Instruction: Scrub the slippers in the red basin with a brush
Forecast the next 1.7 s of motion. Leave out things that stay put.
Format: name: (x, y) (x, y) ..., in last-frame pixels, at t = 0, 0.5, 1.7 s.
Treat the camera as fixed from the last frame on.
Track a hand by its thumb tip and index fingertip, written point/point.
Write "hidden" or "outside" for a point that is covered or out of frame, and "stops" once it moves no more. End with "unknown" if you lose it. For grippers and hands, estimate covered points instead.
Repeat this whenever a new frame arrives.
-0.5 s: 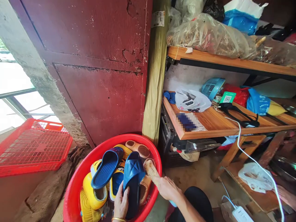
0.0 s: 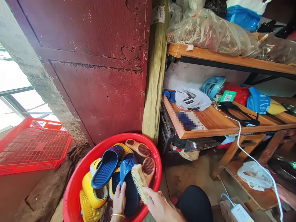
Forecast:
scrub brush with blue handle: (143, 190) (139, 192) (155, 181)
blue slide slipper: (129, 183) (131, 183) (106, 164)
left hand: (123, 184)/(122, 181) (123, 184)/(125, 182) (102, 163)/(88, 158)
right hand: (149, 205)/(143, 191) (138, 194)/(133, 190) (155, 178)/(151, 173)

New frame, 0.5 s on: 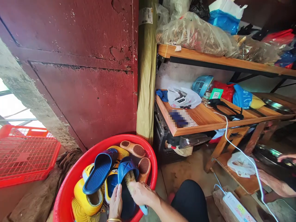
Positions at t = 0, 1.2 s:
scrub brush with blue handle: (136, 191) (151, 179)
blue slide slipper: (127, 184) (100, 166)
left hand: (119, 185)/(121, 183) (95, 166)/(79, 162)
right hand: (134, 193)/(129, 190) (151, 176)/(147, 172)

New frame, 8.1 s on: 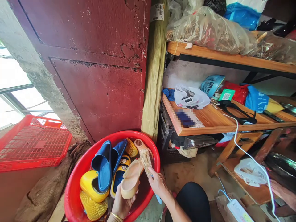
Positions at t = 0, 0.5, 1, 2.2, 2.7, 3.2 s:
scrub brush with blue handle: (150, 173) (152, 172) (142, 174) (150, 174) (148, 173) (150, 170)
beige flip-flop: (132, 179) (118, 184) (119, 186) (124, 189) (94, 161) (95, 165)
left hand: (128, 184)/(133, 178) (113, 195)/(116, 185) (115, 194)/(121, 187) (117, 194)/(123, 186) (91, 169)/(88, 165) (95, 170)/(94, 167)
right hand: (151, 177)/(148, 167) (152, 174)/(150, 166) (143, 181)/(140, 172) (148, 174)/(146, 165) (147, 176)/(145, 167) (149, 170)/(149, 164)

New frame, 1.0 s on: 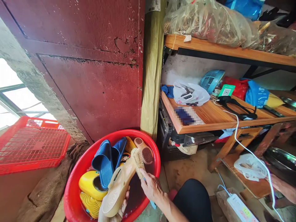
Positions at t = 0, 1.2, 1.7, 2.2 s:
scrub brush with blue handle: (142, 173) (150, 173) (148, 172) (150, 168)
beige flip-flop: (119, 185) (124, 188) (92, 162) (94, 165)
left hand: (116, 194)/(121, 187) (117, 194)/(123, 186) (89, 170)/(87, 166) (94, 170)/(93, 167)
right hand: (143, 180)/(140, 170) (148, 173)/(146, 164) (147, 175)/(145, 166) (149, 169)/(149, 162)

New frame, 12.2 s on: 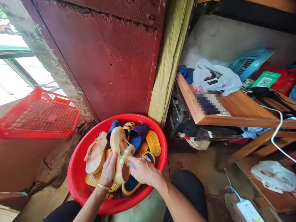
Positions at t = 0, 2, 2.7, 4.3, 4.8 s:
scrub brush with blue handle: (129, 163) (135, 147) (131, 148) (128, 145) (142, 137)
beige flip-flop: (120, 154) (118, 155) (117, 160) (114, 163) hidden
left hand: (115, 155)/(119, 149) (121, 170)/(125, 167) (114, 156)/(111, 148) (117, 156)/(125, 162) unknown
right hand: (134, 172)/(128, 163) (144, 158)/(139, 152) (142, 158)/(139, 152) (141, 159)/(138, 150) (150, 151)/(148, 142)

